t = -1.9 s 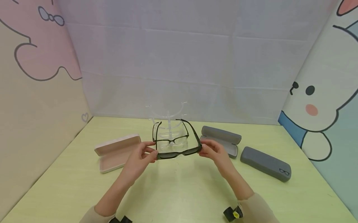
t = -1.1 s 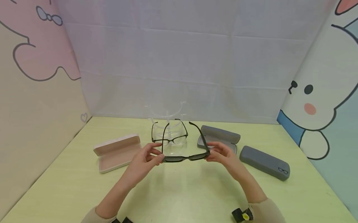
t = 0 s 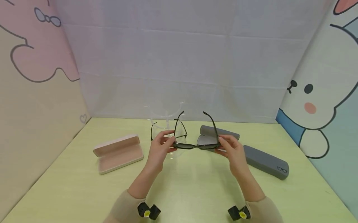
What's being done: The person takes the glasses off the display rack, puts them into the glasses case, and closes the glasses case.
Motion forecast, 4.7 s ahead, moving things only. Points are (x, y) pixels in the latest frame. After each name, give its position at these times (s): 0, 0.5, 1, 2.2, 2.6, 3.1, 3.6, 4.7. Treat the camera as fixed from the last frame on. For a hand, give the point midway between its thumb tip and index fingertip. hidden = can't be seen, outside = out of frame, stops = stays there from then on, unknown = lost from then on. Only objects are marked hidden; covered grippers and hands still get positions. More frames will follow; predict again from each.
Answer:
left hand: (174, 134) (173, 136) (172, 136) (171, 136) (172, 137) (172, 138) (172, 138) (176, 145)
right hand: (217, 138) (216, 142) (214, 144) stops

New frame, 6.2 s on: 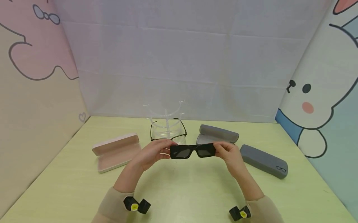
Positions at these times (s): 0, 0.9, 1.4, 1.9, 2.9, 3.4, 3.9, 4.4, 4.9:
black sunglasses: (193, 151) (186, 148) (174, 148) (160, 151) (136, 156) (127, 155) (122, 154) stops
left hand: (174, 144) (166, 146) (153, 148) (139, 153) (115, 158) (106, 159) (103, 159) (99, 158) (100, 159)
right hand: (212, 145) (206, 145) (195, 145) (181, 148) (156, 151) (146, 150) (139, 150) stops

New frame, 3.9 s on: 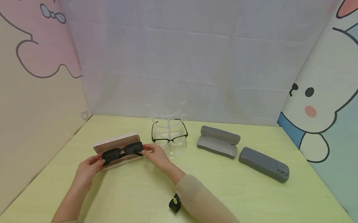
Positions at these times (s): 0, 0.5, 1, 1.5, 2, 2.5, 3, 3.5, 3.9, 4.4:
left hand: (103, 157) (100, 156) (100, 157) (101, 157) (99, 157) (92, 148) (95, 144) (96, 145) (98, 151) (99, 163)
right hand: (140, 149) (139, 149) (138, 149) (138, 149) (138, 149) (138, 142) (134, 137) (134, 136) (134, 141) (136, 153)

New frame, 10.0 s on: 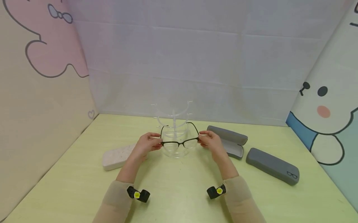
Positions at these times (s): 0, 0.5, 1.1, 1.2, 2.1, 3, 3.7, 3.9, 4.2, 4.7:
black-framed clear eyeglasses: (181, 143) (182, 145) (183, 146) (183, 146) (186, 145) (198, 148) (205, 143) stops
left hand: (160, 137) (161, 139) (160, 142) (160, 141) (159, 141) (173, 142) (182, 130) stops
right hand: (198, 135) (199, 134) (200, 134) (201, 134) (207, 129) (217, 134) (226, 132) (224, 132) (223, 134) (221, 136)

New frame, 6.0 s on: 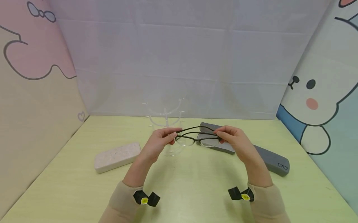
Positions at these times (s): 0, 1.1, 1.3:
black-framed clear eyeglasses: (197, 140) (205, 141) (207, 140)
left hand: (179, 132) (186, 134) (187, 134)
right hand: (215, 133) (222, 137) (224, 136)

